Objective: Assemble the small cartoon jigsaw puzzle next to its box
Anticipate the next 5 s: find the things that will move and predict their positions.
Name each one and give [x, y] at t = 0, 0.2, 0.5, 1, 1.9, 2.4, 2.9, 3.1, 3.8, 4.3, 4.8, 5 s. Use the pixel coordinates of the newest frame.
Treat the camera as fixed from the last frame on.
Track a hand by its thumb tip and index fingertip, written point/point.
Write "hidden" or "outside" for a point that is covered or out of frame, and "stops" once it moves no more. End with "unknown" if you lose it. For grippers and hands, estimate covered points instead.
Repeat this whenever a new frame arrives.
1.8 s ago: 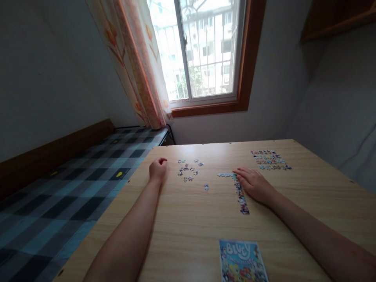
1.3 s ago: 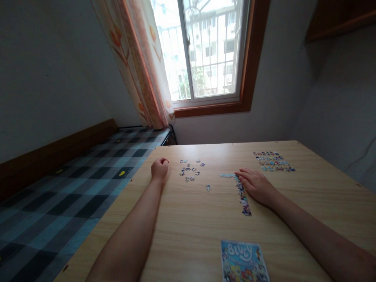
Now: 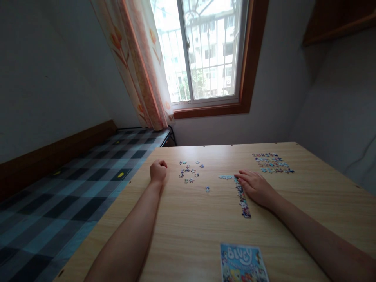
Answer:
light blue puzzle piece: [184, 163] [184, 163] [184, 163] [184, 163] [184, 163] [184, 163] [184, 163] [184, 163] [184, 163] [180, 166] [176, 170] [175, 171]
left hand: [163, 170]/[165, 169] [163, 169]/[165, 167] [167, 169]/[170, 167] [169, 168]/[173, 166] [166, 166]/[169, 164] [171, 168]/[173, 168] [165, 166]/[168, 164] [163, 162]/[168, 163] [164, 161]/[168, 169] [184, 164]/[185, 161] [174, 162]/[175, 168] [172, 164]/[172, 167]

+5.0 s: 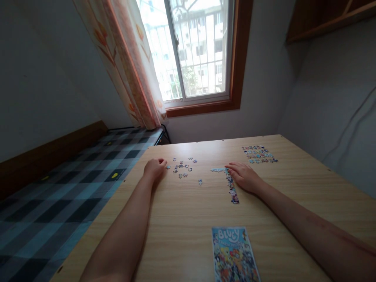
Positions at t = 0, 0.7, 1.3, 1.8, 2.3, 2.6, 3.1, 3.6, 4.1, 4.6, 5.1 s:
light blue puzzle piece: [168, 168] [168, 167] [177, 155] [208, 164] [209, 168] [210, 168] [210, 168] [213, 168] [211, 168] stops
left hand: [166, 162]/[166, 164] [166, 168]/[168, 167] [176, 156]/[175, 155] [205, 164]/[208, 164] [207, 166]/[208, 167] [207, 166]/[208, 167] [208, 166]/[208, 167] [211, 167]/[208, 167] [209, 165]/[208, 168] [191, 174]/[196, 171] [194, 179]/[201, 180]

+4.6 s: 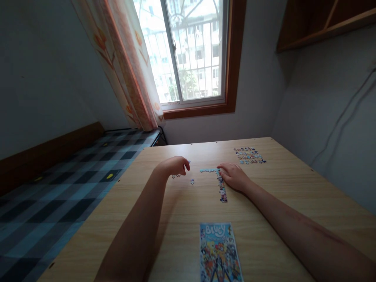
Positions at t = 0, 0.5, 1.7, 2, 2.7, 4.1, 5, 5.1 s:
blue patterned puzzle piece: [192, 182] [193, 181] [196, 179] [199, 174] [201, 172] [204, 170] stops
left hand: [183, 174]/[189, 172] [186, 180]/[194, 180] [191, 179]/[195, 179] [196, 175]/[199, 175] [199, 166]/[202, 166] [203, 169]/[205, 167] stops

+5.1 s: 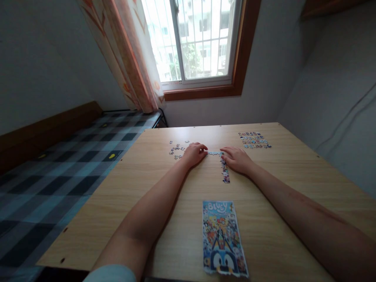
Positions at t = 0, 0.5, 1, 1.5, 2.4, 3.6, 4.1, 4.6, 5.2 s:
blue and white puzzle piece: [187, 142] [187, 142] [187, 142] [187, 142] [187, 142] [187, 142] [186, 142] [186, 142] [201, 148]
left hand: [206, 152]/[207, 151] [205, 148]/[205, 151] [208, 158]/[204, 165] [207, 161]/[201, 170] [206, 164]/[199, 171] [195, 148]/[196, 152] [183, 142]/[185, 141] [185, 142]/[186, 141] [202, 149]/[202, 148]

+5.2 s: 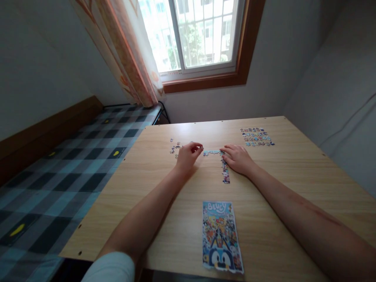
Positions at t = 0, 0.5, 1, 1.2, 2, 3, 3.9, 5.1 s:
blue and white puzzle piece: [201, 148] [205, 155] stops
left hand: [202, 150]/[203, 148] [204, 155]/[207, 152] [202, 157]/[204, 154] [202, 158]/[204, 156] [203, 157]/[205, 156] [203, 157]/[208, 156] [196, 154]/[201, 153] [173, 158]/[175, 159]

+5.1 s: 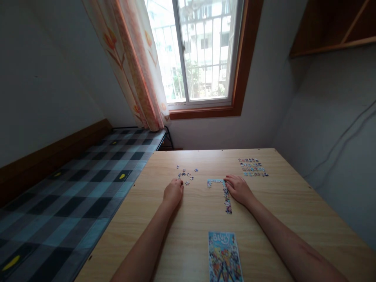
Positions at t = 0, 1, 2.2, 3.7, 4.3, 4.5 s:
multicolored puzzle piece: [182, 183] [205, 183] [209, 185] stops
left hand: [182, 185]/[184, 185] [206, 182]/[207, 179] [210, 186]/[211, 184] stops
right hand: [227, 184]/[223, 180] [226, 174]/[224, 171] [213, 187]/[212, 187] stops

